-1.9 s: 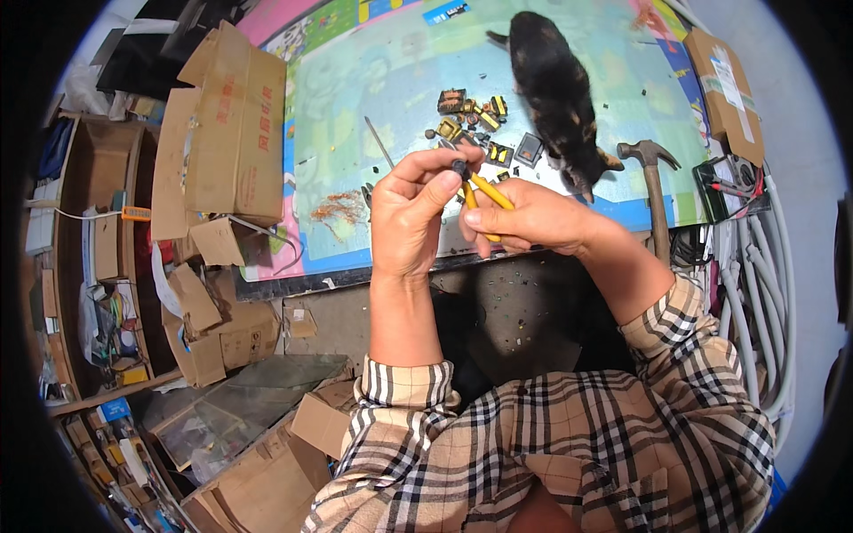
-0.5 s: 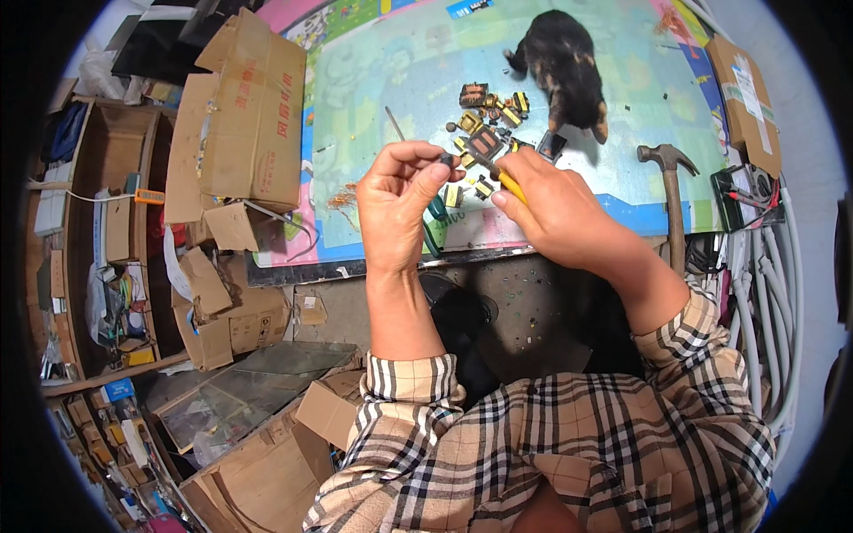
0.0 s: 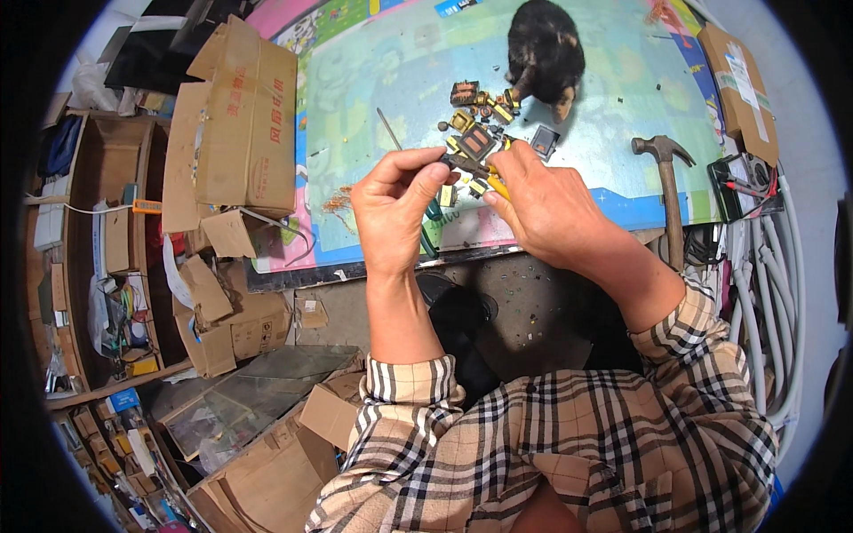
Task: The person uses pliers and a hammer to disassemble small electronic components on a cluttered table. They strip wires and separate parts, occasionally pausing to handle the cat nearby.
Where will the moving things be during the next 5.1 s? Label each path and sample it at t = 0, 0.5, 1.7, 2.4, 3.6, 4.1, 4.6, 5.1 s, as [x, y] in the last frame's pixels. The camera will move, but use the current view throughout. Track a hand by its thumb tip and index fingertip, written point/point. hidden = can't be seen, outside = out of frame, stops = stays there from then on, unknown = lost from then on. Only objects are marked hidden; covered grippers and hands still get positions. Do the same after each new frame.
yellow-handled pliers: [494, 177] [493, 184] [498, 178] [496, 189] [497, 185] [501, 169] [501, 173] [508, 157]
right hand: [495, 197]/[504, 165] [493, 192]/[513, 180] [497, 190]/[506, 152] [494, 197]/[510, 191] [507, 187]/[511, 177] [505, 181]/[504, 152] [496, 190]/[496, 183] [517, 169]/[511, 139]

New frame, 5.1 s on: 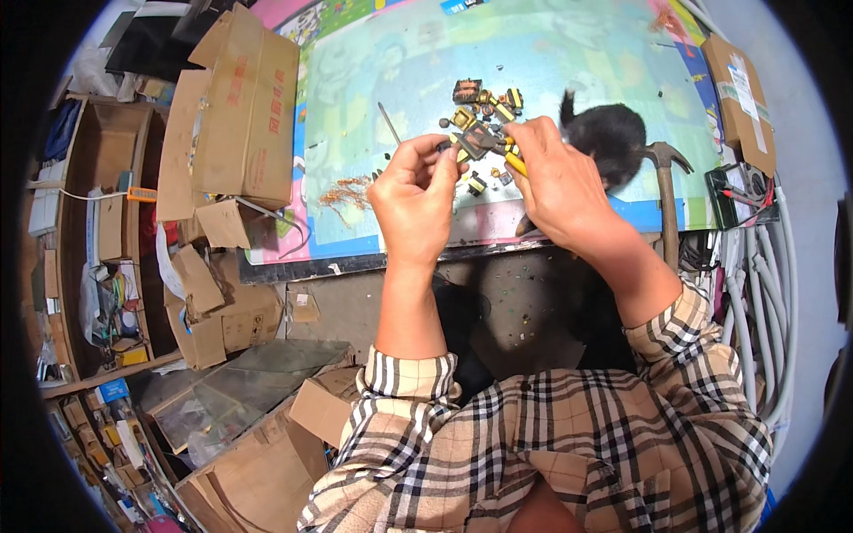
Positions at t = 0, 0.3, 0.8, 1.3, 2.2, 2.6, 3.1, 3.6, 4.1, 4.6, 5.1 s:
yellow-handled pliers: [510, 153] [500, 168] [504, 165] [504, 166] [503, 175] [499, 178] [502, 178] [503, 176] [501, 183] [494, 196] [506, 163]
left hand: [452, 152]/[448, 141] [456, 158]/[453, 139] [458, 157]/[456, 146] [458, 160]/[457, 140] [457, 162]/[461, 143] [454, 159]/[455, 142] [445, 152]/[457, 134] [464, 158]/[460, 141] [447, 151]/[458, 136] [426, 147]/[448, 141] [433, 146]/[454, 151]
right hand: [519, 166]/[515, 136] [506, 181]/[505, 146] [507, 177]/[513, 155] [513, 179]/[511, 144] [510, 185]/[521, 168] [496, 186]/[515, 180] [500, 186]/[512, 169] [504, 189]/[513, 160] [495, 194]/[510, 187] [484, 211]/[492, 231] [518, 173]/[516, 153]

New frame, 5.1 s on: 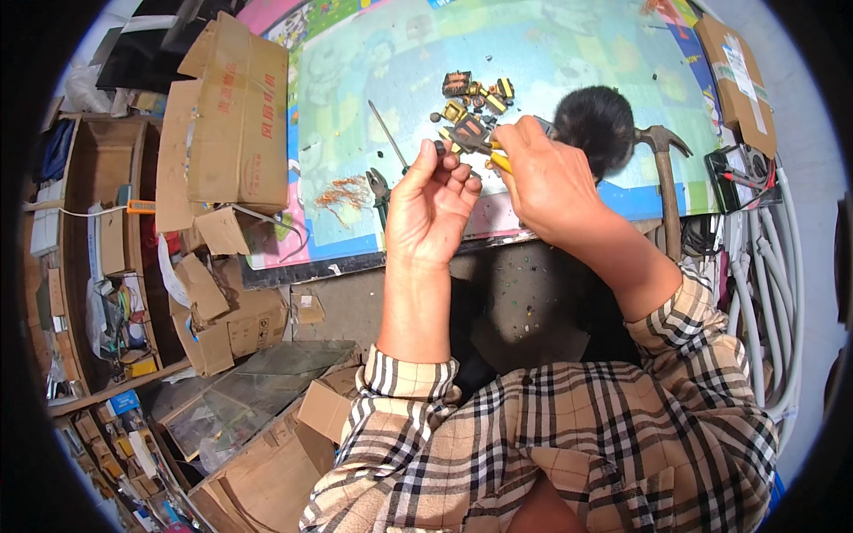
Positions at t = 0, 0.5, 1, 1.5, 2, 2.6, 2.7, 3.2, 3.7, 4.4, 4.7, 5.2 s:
yellow-handled pliers: [496, 156] [492, 157] [487, 171] [485, 181] [484, 193] [495, 164] [496, 164] [497, 165] [489, 184] [490, 180] [489, 187] [486, 193]
left hand: [420, 143]/[441, 147] [426, 143]/[442, 153] [423, 145]/[435, 154] [421, 150]/[436, 151] [414, 153]/[435, 152] [427, 148]/[439, 143] [428, 148]/[441, 143] [437, 150]/[445, 146] [430, 155]/[442, 149] [433, 151]/[446, 148] [424, 155]/[437, 155] [421, 155]/[433, 159]
right hand: [508, 166]/[505, 146] [509, 159]/[507, 144] [499, 171]/[507, 165] [477, 195]/[493, 197] [472, 206]/[495, 236] [513, 178]/[509, 150] [513, 177]/[509, 147] [519, 176]/[513, 144] [489, 196]/[504, 194] [488, 190]/[506, 186] [483, 200]/[500, 200] [475, 210]/[493, 229]

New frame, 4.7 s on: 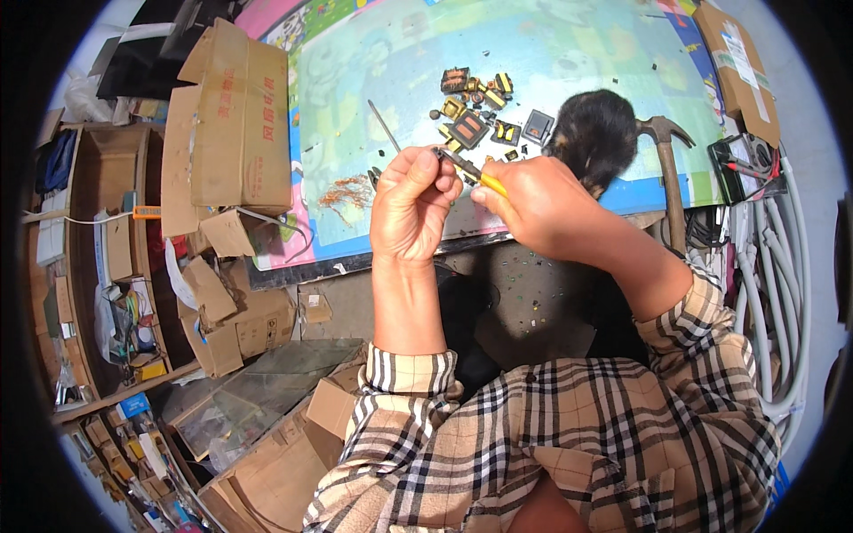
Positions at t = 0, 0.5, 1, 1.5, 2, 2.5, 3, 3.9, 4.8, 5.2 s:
yellow-handled pliers: [486, 183] [483, 188] [492, 162] [494, 168] [486, 188] [484, 180] [484, 181] [474, 200] [480, 185] [478, 176]
small black electronic component: [437, 153] [434, 154] [442, 146] [446, 146] [429, 155] [435, 155] [437, 161] [420, 160] [434, 152] [428, 154]
left hand: [420, 153]/[433, 152] [417, 153]/[429, 156] [428, 148]/[436, 146] [436, 148]/[442, 149] [416, 156]/[428, 154] [425, 153]/[430, 152] [445, 162]/[431, 162] [409, 162]/[419, 160] [425, 154]/[433, 150] [418, 160]/[432, 145]
right hand: [481, 196]/[499, 196] [473, 207]/[492, 225] [515, 175]/[504, 146] [508, 177]/[509, 158] [473, 206]/[494, 219] [482, 187]/[498, 183] [488, 186]/[501, 180] [458, 211]/[484, 244] [464, 195]/[490, 215] [461, 186]/[487, 215]

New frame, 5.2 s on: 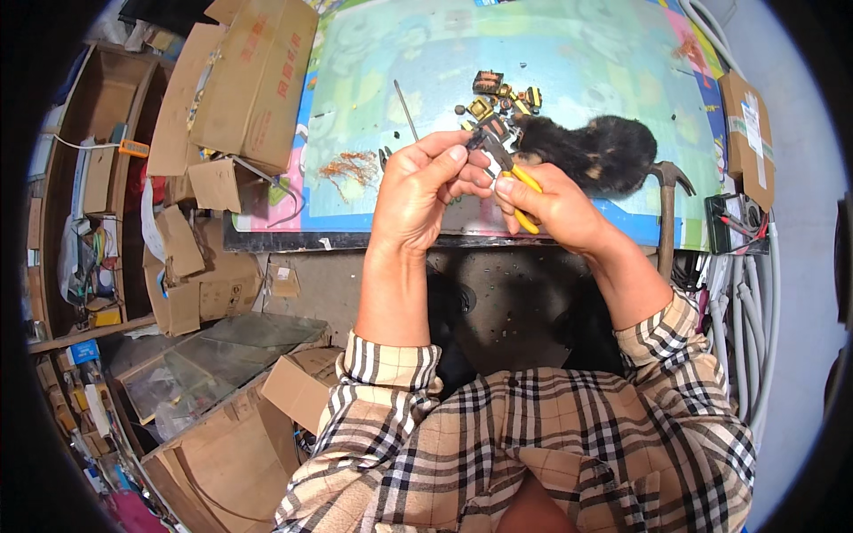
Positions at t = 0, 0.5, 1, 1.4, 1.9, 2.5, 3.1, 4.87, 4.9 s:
yellow-handled pliers: [514, 176] [522, 170] [519, 176] [531, 162] [534, 163] [531, 167] [530, 168] [532, 161] [531, 161]
small black electronic component: [471, 143] [446, 147] [443, 142] [461, 139] [465, 129] [463, 133] [474, 138] stops
left hand: [461, 146]/[475, 136] [444, 145]/[461, 131] [437, 138]/[449, 133] [445, 136]/[463, 133] [453, 132]/[469, 116] [445, 133]/[470, 124] [460, 132]/[484, 130] [463, 131]/[475, 140] [463, 131]/[475, 140]
right hand: [497, 181]/[513, 214] [508, 177]/[522, 200] [510, 182]/[519, 183] [516, 165]/[527, 170] [519, 167]/[531, 172] [517, 171]/[527, 176] [521, 172]/[531, 174] [533, 171]/[542, 159] [533, 173]/[540, 155]

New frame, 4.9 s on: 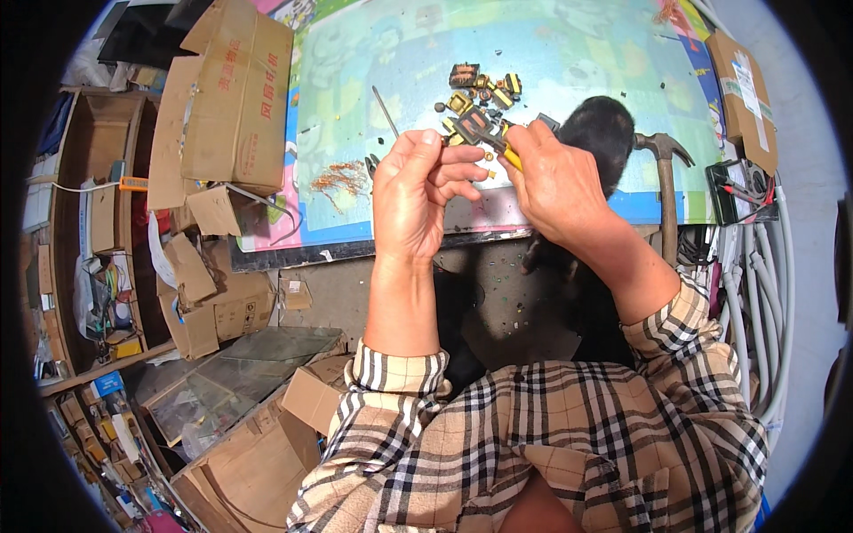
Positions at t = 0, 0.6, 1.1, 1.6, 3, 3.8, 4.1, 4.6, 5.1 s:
small black electronic component: [441, 140] [449, 138] [459, 136] [465, 136] [465, 130] [462, 128] [465, 131] [469, 136] [463, 129]
left hand: [429, 132]/[443, 139] [438, 132]/[441, 138] [450, 132]/[449, 138] [458, 135]/[457, 137] [459, 135]/[452, 129] [459, 134]/[445, 126] [465, 137]/[446, 128] [469, 145]/[454, 134] [457, 132]/[442, 126]

